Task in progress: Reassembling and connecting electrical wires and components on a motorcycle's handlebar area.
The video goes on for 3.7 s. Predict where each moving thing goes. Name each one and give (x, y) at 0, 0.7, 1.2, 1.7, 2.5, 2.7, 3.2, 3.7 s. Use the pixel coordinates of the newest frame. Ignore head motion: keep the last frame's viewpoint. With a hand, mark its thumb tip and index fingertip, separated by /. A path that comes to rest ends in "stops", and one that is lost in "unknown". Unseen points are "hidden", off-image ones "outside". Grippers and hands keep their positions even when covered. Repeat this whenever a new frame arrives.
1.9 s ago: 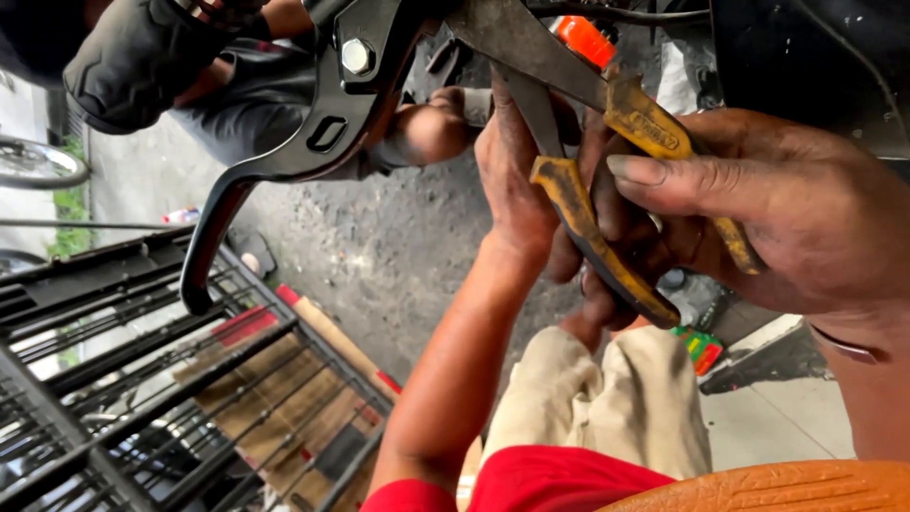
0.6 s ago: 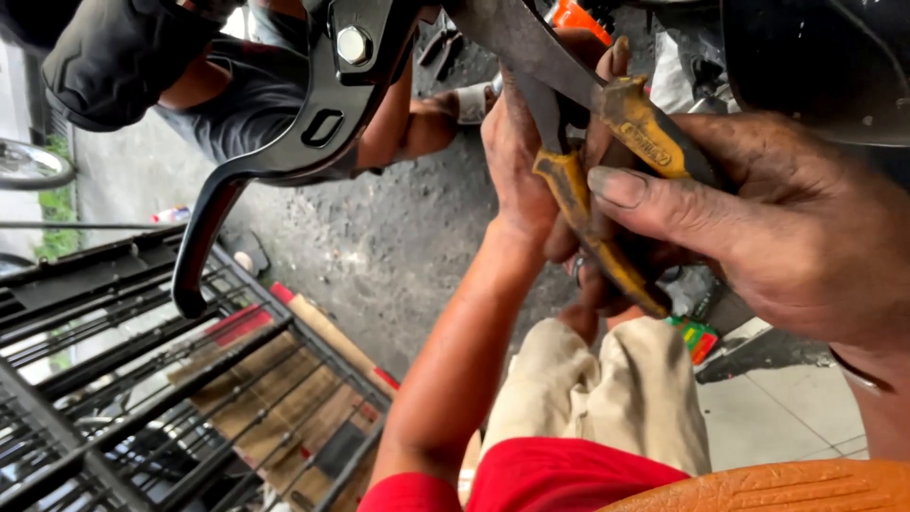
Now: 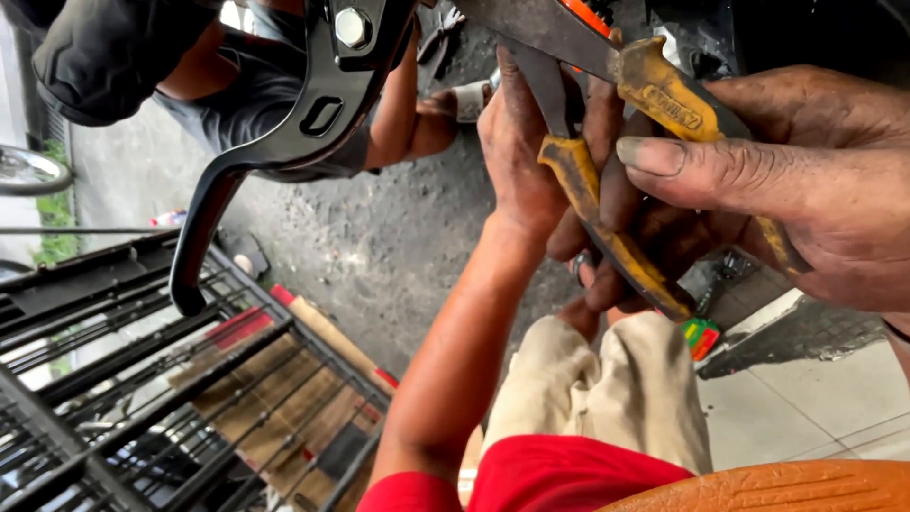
yellow-handled cutting pliers: (597, 100) (566, 100) (739, 334) outside outside outside (774, 327) (714, 325)
short thin wire piece: hidden hidden hidden (819, 236) (788, 280) (784, 285) (875, 174) hidden
left hand: (596, 91)/(503, 42) (615, 28)/(581, 31) outside (755, 258)/(800, 200) (799, 346)/(810, 294) (795, 286)/(826, 249) (818, 193)/(849, 184) (834, 126)/(870, 121)
right hand: (620, 176)/(595, 218) (570, 179)/(548, 170) (743, 378)/(701, 377) (789, 420)/(834, 412) outside outside (731, 338)/(791, 324) (675, 333)/(696, 335)

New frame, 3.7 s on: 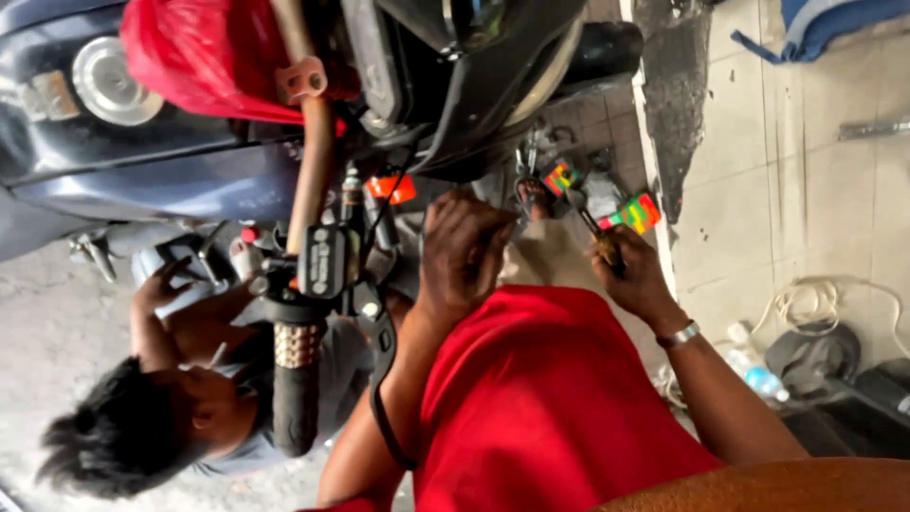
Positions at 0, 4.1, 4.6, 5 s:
right hand: (591, 255)/(598, 246) outside outside unknown

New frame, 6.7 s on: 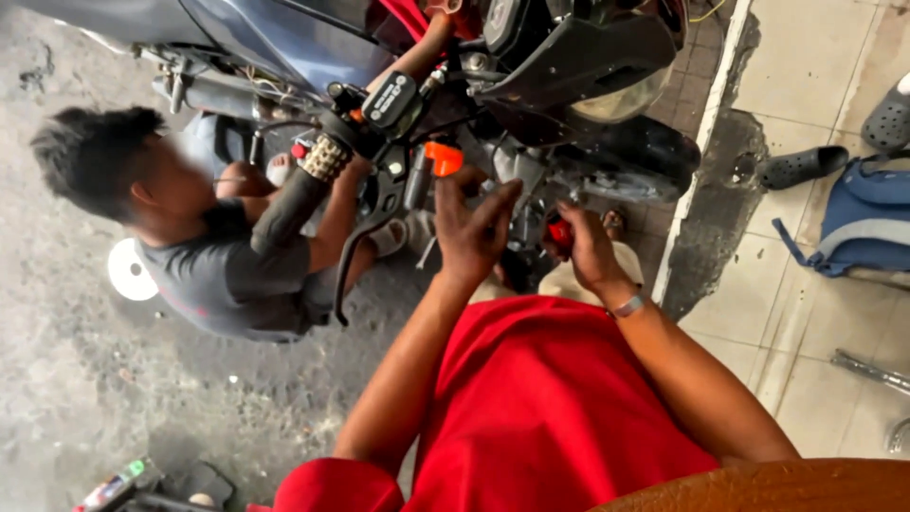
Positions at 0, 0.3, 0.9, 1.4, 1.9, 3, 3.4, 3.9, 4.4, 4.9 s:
red lighter: (560, 232) (550, 221) (551, 214) (557, 213) (560, 214) (559, 211) (559, 210) (559, 209) (644, 199) (574, 211)
short thin wire piece: hidden (527, 198) (532, 192) (537, 191) (542, 192) (543, 189) (543, 188) (545, 188) (550, 192) (553, 188)
left hand: (508, 194)/(514, 182) (522, 198)/(524, 191) (528, 194)/(527, 188) (534, 193)/(533, 190) (538, 193)/(536, 190) (541, 193)/(538, 189) (541, 192)/(538, 188) (544, 192)/(542, 188) (542, 193)/(541, 193) (548, 197)/(541, 201)
right hand: (563, 205)/(544, 235) (555, 193)/(535, 214) (559, 185)/(536, 205) (563, 184)/(542, 211) (565, 184)/(547, 215) (566, 183)/(545, 210) (566, 184)/(544, 206) (566, 186)/(546, 204) (598, 182)/(605, 195) (561, 222)/(558, 185)

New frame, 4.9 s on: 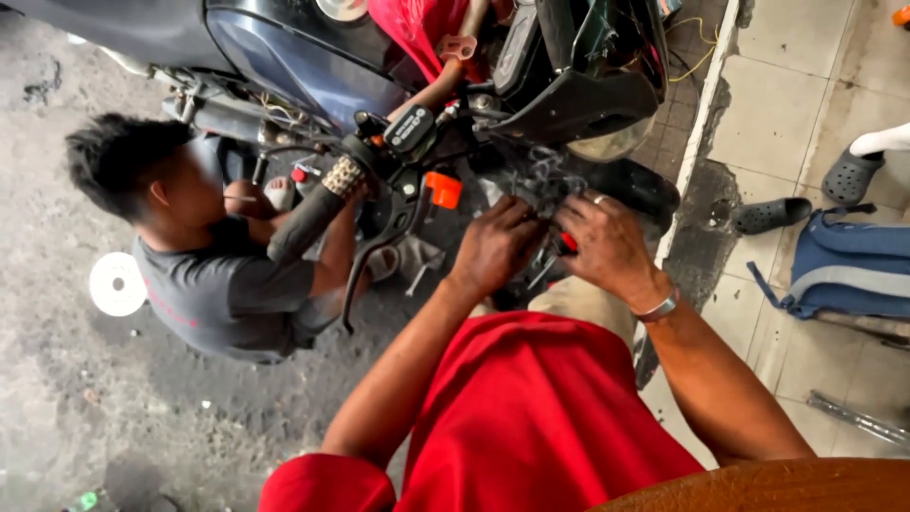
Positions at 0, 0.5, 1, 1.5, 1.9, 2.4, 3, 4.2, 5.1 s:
red lighter: (569, 242) (665, 236) (637, 261) (568, 230) (568, 225) (565, 214) (604, 229) (564, 226) hidden
short thin wire piece: (552, 219) (546, 216) (541, 212) (535, 208) (536, 207) (543, 210) (545, 214) (524, 216) (445, 281)
left hand: (548, 226)/(542, 229) (529, 219)/(528, 222) (535, 225)/(537, 220) (528, 219)/(530, 215) (527, 216)/(530, 213) (536, 217)/(537, 211) (532, 213)/(534, 211) (513, 226)/(516, 218) (448, 300)/(450, 308)
right hand: (556, 251)/(555, 217) (639, 244)/(658, 234) (609, 259)/(618, 252) (536, 220)/(537, 209) (534, 218)/(540, 210) (543, 215)/(554, 204) (561, 235)/(569, 215) (533, 223)/(535, 214) (566, 359)/(575, 361)

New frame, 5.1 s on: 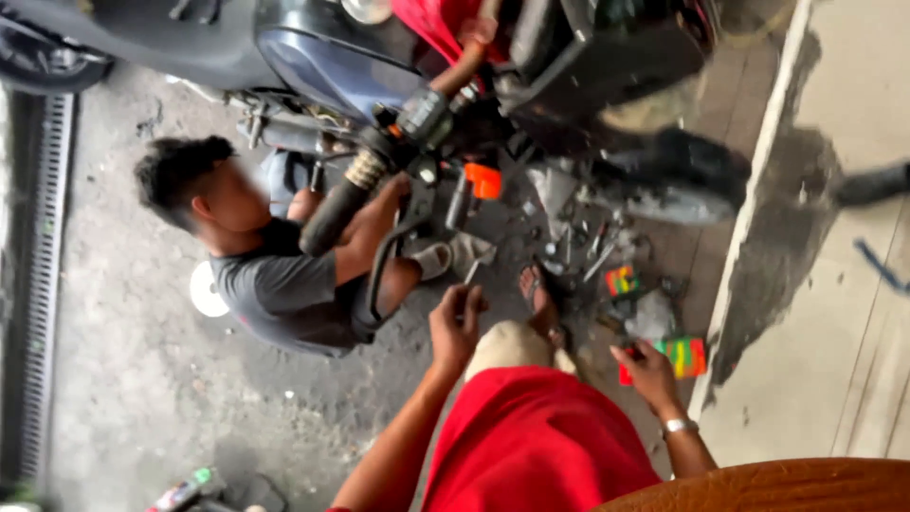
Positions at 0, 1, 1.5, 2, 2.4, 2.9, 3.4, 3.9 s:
red lighter: hidden (694, 452) (668, 160) hidden hidden hidden hidden hidden
short thin wire piece: (471, 273) (494, 303) hidden hidden hidden hidden hidden hidden
black cable with stripped wire ends: hidden (511, 156) (511, 156) (511, 156) (483, 149) (480, 166) (471, 177) (461, 135)
left hand: (475, 291)/(477, 300) (486, 321)/(488, 308) (441, 222)/(440, 209) (441, 253)/(439, 248) (454, 240)/(452, 226) (449, 259)/(443, 252) (453, 269)/(450, 264) (436, 236)/(436, 237)
right hand: (611, 353)/(622, 356) (696, 444)/(684, 444) (665, 160)/(671, 163) (528, 249)/(526, 247) (464, 234)/(465, 232) (465, 245)/(465, 244) (465, 246)/(464, 244) (450, 215)/(454, 217)

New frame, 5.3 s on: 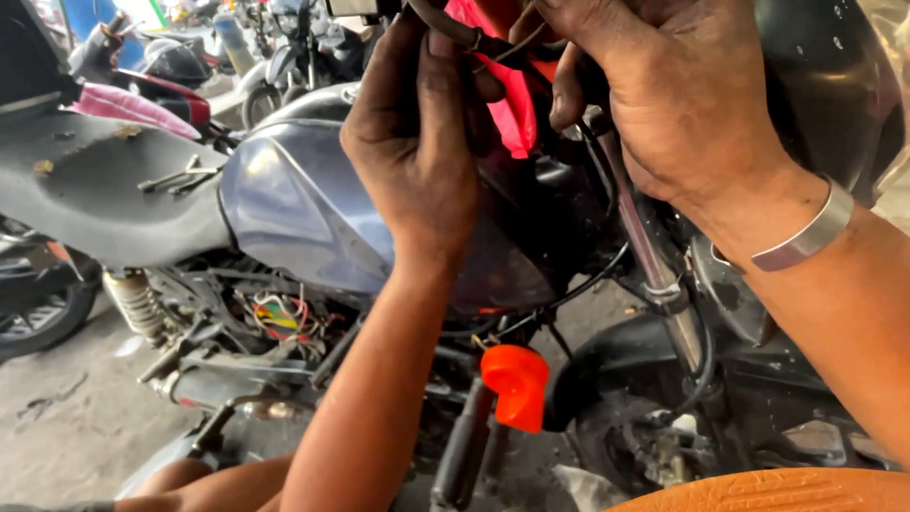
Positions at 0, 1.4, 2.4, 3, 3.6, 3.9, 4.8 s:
black cable with stripped wire ends: (512, 47) (546, 80) (560, 99) (595, 141) (603, 197) (611, 201) (527, 54)
left hand: (435, 41)/(456, 30) (497, 69)/(465, 26) (511, 95)/(504, 92) (503, 168)/(494, 88) (615, 208)/(586, 221) (590, 216)/(550, 130) (419, 83)/(457, 94)
right hand: outside/(535, 21) (589, 35)/(573, 40) (609, 73)/(601, 82) (663, 122)/(649, 132) (651, 190)/(645, 214) (680, 186)/(668, 211) (587, 26)/(640, 103)

